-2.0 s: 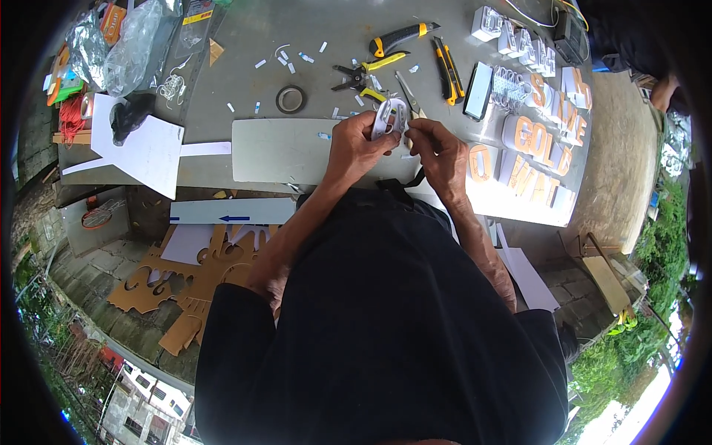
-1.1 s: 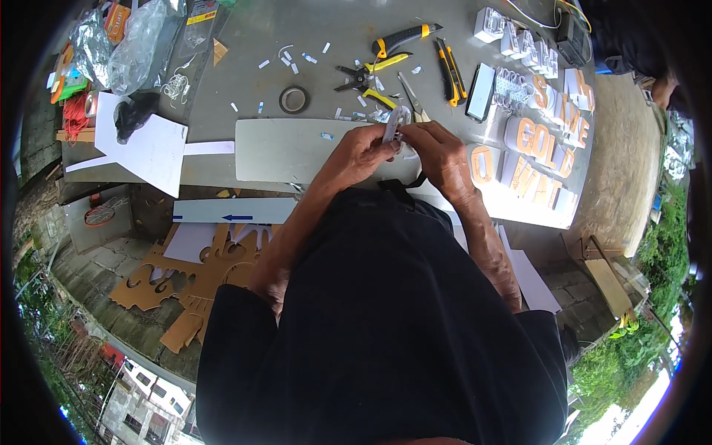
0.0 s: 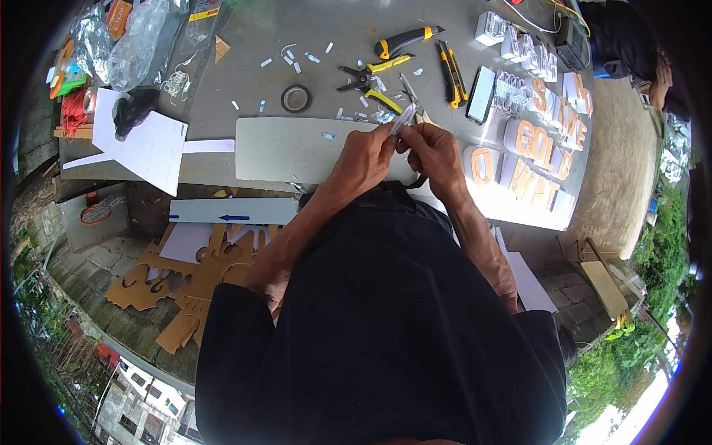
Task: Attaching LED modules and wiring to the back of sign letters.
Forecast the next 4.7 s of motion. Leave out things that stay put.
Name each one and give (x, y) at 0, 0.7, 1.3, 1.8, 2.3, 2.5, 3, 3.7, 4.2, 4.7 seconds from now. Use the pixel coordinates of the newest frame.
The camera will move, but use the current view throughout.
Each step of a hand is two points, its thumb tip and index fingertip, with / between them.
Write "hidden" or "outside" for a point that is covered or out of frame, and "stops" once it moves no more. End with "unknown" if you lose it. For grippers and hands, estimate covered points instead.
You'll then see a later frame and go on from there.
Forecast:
white letter O with LED strip: (402, 122) (400, 129) (403, 121) (406, 117) (401, 125) (401, 127) (383, 138) (377, 140) (380, 144) (381, 144)
left hand: (393, 140)/(395, 128) (391, 141)/(392, 142) (392, 139)/(393, 134) (396, 136)/(399, 125) (391, 139)/(395, 139) (390, 139)/(396, 140) (369, 145)/(382, 135) (367, 128)/(371, 130) (368, 125)/(374, 127) (375, 132)/(376, 131)
right hand: (405, 132)/(402, 137) (417, 147)/(404, 127) (406, 133)/(405, 128) (406, 129)/(405, 134) (408, 140)/(402, 127) (408, 140)/(400, 127) (403, 127)/(395, 130) (396, 119)/(383, 128) (390, 130)/(384, 128) (391, 129)/(387, 126)

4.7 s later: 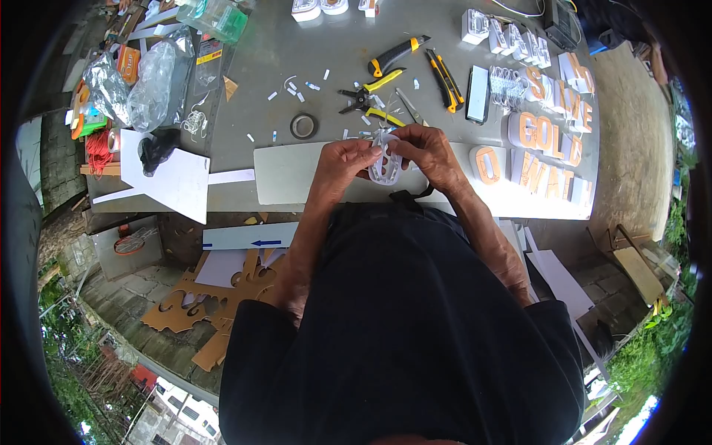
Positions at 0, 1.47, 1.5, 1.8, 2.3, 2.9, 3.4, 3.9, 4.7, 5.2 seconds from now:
white letter O with LED strip: (385, 158) (383, 143) (384, 141) (387, 146) (387, 165) (407, 154) (445, 162) (461, 100) (498, 53) (541, 56)
orange-faced letter O: (488, 165) (488, 165) (488, 165) (488, 165) (488, 165) (484, 165) (497, 160) (573, 90) (554, 58) (566, 56)
left hand: (376, 147)/(380, 146) (373, 137)/(376, 133) (374, 137)/(377, 133) (380, 143)/(382, 137) (373, 165)/(381, 162) (395, 154)/(402, 146) (437, 155)/(438, 146) (448, 96)/(448, 82) (492, 45)/(489, 39) (542, 57)/(535, 48)
right hand: (392, 142)/(389, 141) (399, 150)/(394, 145) (398, 148)/(394, 143) (395, 156)/(394, 148) (396, 185)/(394, 170) (469, 183)/(494, 155) (480, 177)/(499, 145) (557, 95)/(576, 84) (550, 68)/(563, 58) (538, 76)/(553, 57)

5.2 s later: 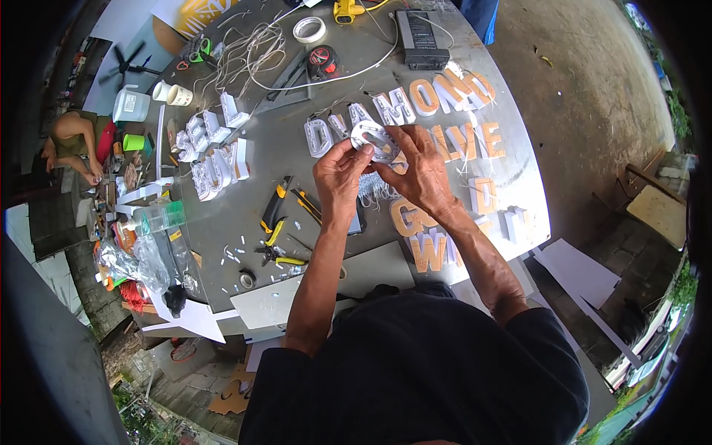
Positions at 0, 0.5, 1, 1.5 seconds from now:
white letter O with LED strip: (375, 142) (424, 75) (424, 95) (426, 98)
left hand: (371, 148)/(367, 135) (351, 221)/(344, 210) (313, 271)/(305, 262) (312, 279)/(300, 270)
right hand: (382, 166)/(392, 129) (419, 90)/(438, 78) (420, 110)/(438, 100) (424, 112)/(442, 96)

